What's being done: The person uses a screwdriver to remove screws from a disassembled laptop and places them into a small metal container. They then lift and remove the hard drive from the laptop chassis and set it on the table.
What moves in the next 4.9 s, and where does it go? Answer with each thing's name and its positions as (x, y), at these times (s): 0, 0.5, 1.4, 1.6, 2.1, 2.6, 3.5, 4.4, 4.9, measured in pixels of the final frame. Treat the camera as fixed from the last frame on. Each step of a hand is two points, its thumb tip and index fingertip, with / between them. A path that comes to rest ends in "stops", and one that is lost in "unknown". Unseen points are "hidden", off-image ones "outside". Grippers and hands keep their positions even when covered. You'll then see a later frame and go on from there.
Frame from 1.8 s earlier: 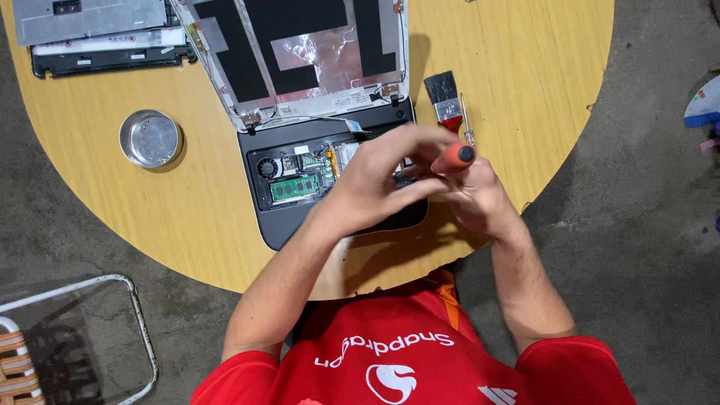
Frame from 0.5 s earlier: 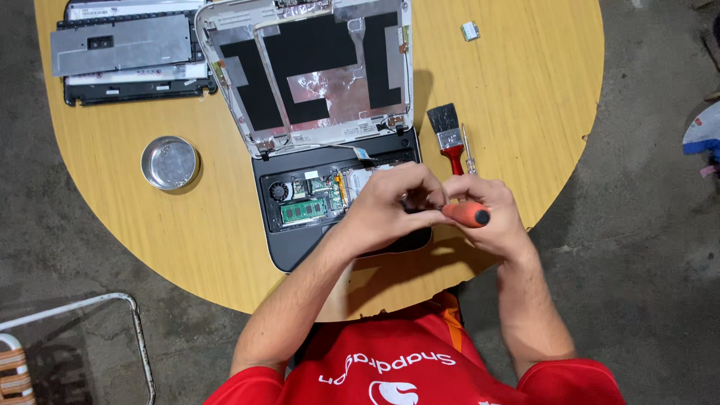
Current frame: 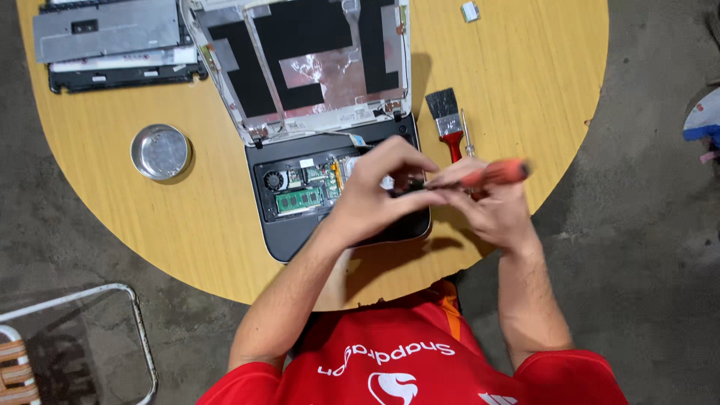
long screwdriver with orange handle: (478, 178) (533, 135) (354, 141) (336, 149) (347, 149) (311, 102) (231, 140) (220, 147) (232, 132)
tiny screw: hidden (398, 208) (175, 180) (132, 174) (135, 170) hidden hidden hidden hidden
left hand: (446, 198)/(438, 168) (397, 220)/(391, 203) (169, 188)/(166, 186) (133, 175)/(130, 177) (137, 176)/(130, 173) (220, 208)/(219, 203) (173, 166)/(135, 118) (221, 157)/(213, 158) (238, 156)/(225, 144)
right hand: (433, 188)/(436, 185) (484, 163)/(491, 146) (328, 184)/(326, 170) (315, 193)/(308, 180) (323, 193)/(319, 181) (274, 148)/(266, 137) (231, 159)/(218, 158) (222, 162)/(229, 168) (235, 161)/(231, 142)

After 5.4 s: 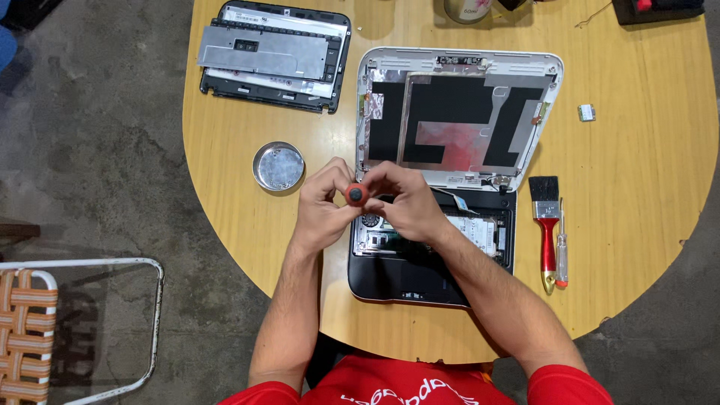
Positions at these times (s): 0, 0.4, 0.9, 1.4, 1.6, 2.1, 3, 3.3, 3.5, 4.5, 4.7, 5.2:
long screwdriver with orange handle: (357, 196) (353, 177) (370, 190) (355, 180) (366, 181) (437, 123) (421, 147) stops
left hand: (380, 199)/(356, 202) (363, 190)/(360, 187) (384, 200)/(369, 195) (370, 191)/(364, 192) (382, 193)/(365, 192) (351, 212)/(345, 203) (354, 213)/(349, 200) stops
right hand: (359, 206)/(360, 190) (364, 193)/(359, 189) (355, 198)/(360, 192) (364, 198)/(362, 185) (353, 193)/(361, 196) (389, 166)/(386, 152) (373, 180)/(371, 170) stops

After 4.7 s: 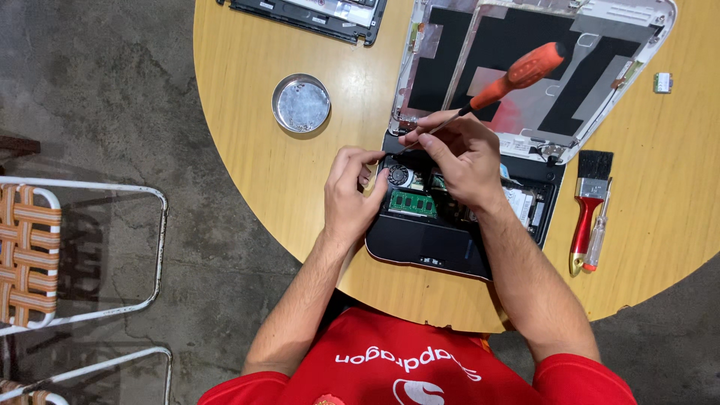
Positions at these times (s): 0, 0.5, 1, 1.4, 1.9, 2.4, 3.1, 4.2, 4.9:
long screwdriver with orange handle: (477, 102) (481, 102) (494, 89) (493, 93) (489, 95) (481, 110) (484, 99) (560, 83) (608, 147)
tiny screw: hidden hidden (389, 166) (388, 165) (291, 113) (299, 115) (299, 119) hidden hidden
left hand: (386, 170)/(383, 154) (385, 170)/(382, 154) (388, 170)/(385, 161) (386, 168)/(384, 163) (293, 117)/(290, 112) (295, 120)/(295, 114) (296, 124)/(294, 119) (292, 146)/(290, 131) (290, 147)/(294, 155)
right hand: (413, 135)/(413, 123) (417, 134)/(417, 122) (431, 132)/(430, 113) (429, 133)/(428, 114) (418, 136)/(418, 120) (422, 139)/(423, 126) (419, 135)/(418, 119) (487, 121)/(483, 99) (521, 167)/(525, 152)

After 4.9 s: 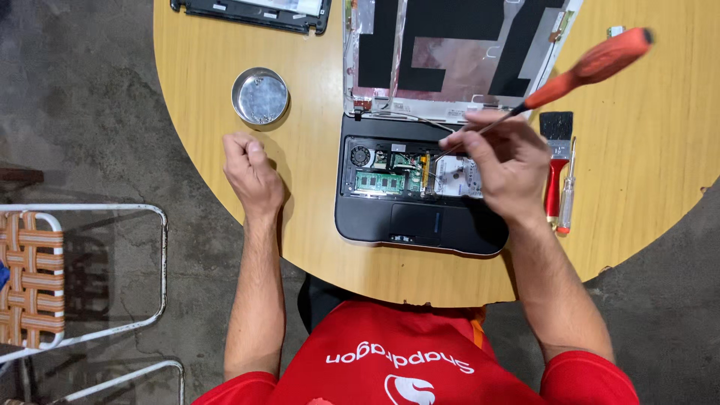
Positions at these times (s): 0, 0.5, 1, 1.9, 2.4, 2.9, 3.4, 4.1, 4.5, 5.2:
long screwdriver with orange handle: (536, 100) (457, 106) (433, 119) (431, 120) (433, 132) (424, 140) (435, 137) (425, 137) (429, 152) (506, 87)
left hand: (248, 141)/(256, 150) (251, 152)/(257, 161) (293, 150)/(299, 153) (426, 135)/(433, 121) (432, 152)/(439, 140) (427, 158)/(422, 151) (429, 155)/(432, 146) (431, 164)/(428, 145) (442, 158)/(426, 150) (396, 152)/(387, 147)
right hand: (460, 132)/(460, 117) (415, 135)/(411, 118) (404, 142)/(395, 132) (417, 158)/(421, 144) (411, 144)/(420, 156) (413, 151)/(417, 148) (411, 148)/(417, 153) (420, 144)/(420, 146) (406, 152)/(420, 164) (444, 129)/(439, 117)

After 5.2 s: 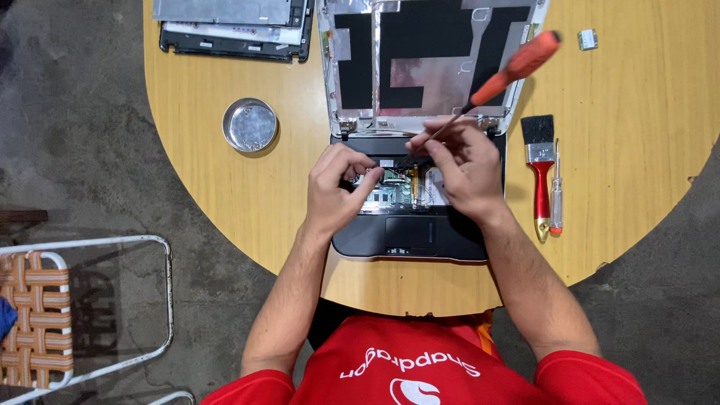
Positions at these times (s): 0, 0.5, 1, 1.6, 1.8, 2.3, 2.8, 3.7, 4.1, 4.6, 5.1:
long screwdriver with orange handle: (479, 98) (496, 88) (496, 88) (492, 89) (493, 89) (480, 96) (456, 112) (486, 93) (594, 85) (609, 141) (647, 164)
tiny screw: hidden (392, 171) (390, 173) (389, 173) (389, 173) (307, 154) (233, 137) hidden hidden hidden hidden
left hand: (382, 167)/(373, 163) (388, 178)/(389, 170) (389, 178)/(386, 169) (387, 177)/(387, 173) (386, 176)/(385, 173) (302, 145)/(299, 145) (232, 141)/(230, 136) (213, 150)/(217, 143) (227, 149)/(231, 145) (450, 211)/(453, 178) (463, 217)/(457, 179)
right hand: (425, 141)/(419, 130) (437, 137)/(439, 120) (437, 136)/(439, 119) (434, 137)/(438, 120) (434, 136)/(437, 121) (426, 145)/(428, 128) (416, 160)/(416, 148) (434, 145)/(438, 133) (521, 116)/(534, 104) (541, 170)/(544, 155) (571, 181)/(576, 170)

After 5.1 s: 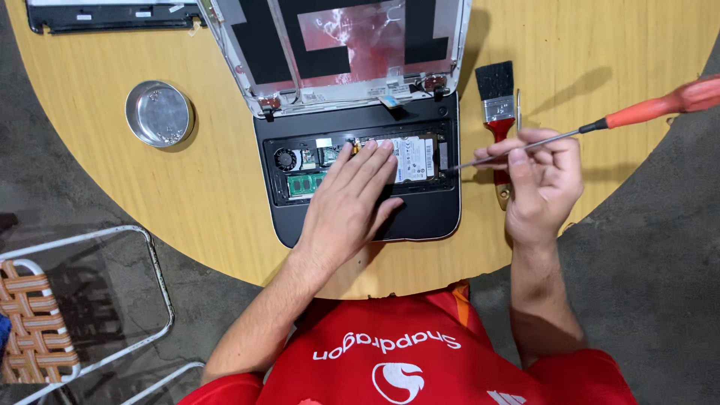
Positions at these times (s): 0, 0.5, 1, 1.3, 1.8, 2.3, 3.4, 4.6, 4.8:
long screwdriver with orange handle: (602, 124) (566, 82) (488, 104) (498, 91) (486, 88) (505, 90) (494, 98) (503, 85) (497, 101)
left hand: (405, 199)/(395, 156) (392, 186)/(395, 176) (433, 149)/(435, 104) (502, 102)/(539, 64) (495, 111)/(490, 95) (486, 116)/(497, 108) (487, 119)/(489, 112) (487, 109)/(499, 104) (487, 119)/(492, 113)
right hand: (518, 150)/(526, 135) (484, 104)/(486, 90) (454, 113)/(449, 109) (467, 125)/(455, 110) (458, 130)/(449, 120) (456, 102)/(460, 114) (451, 114)/(459, 111) (462, 117)/(468, 112) (449, 119)/(458, 115)

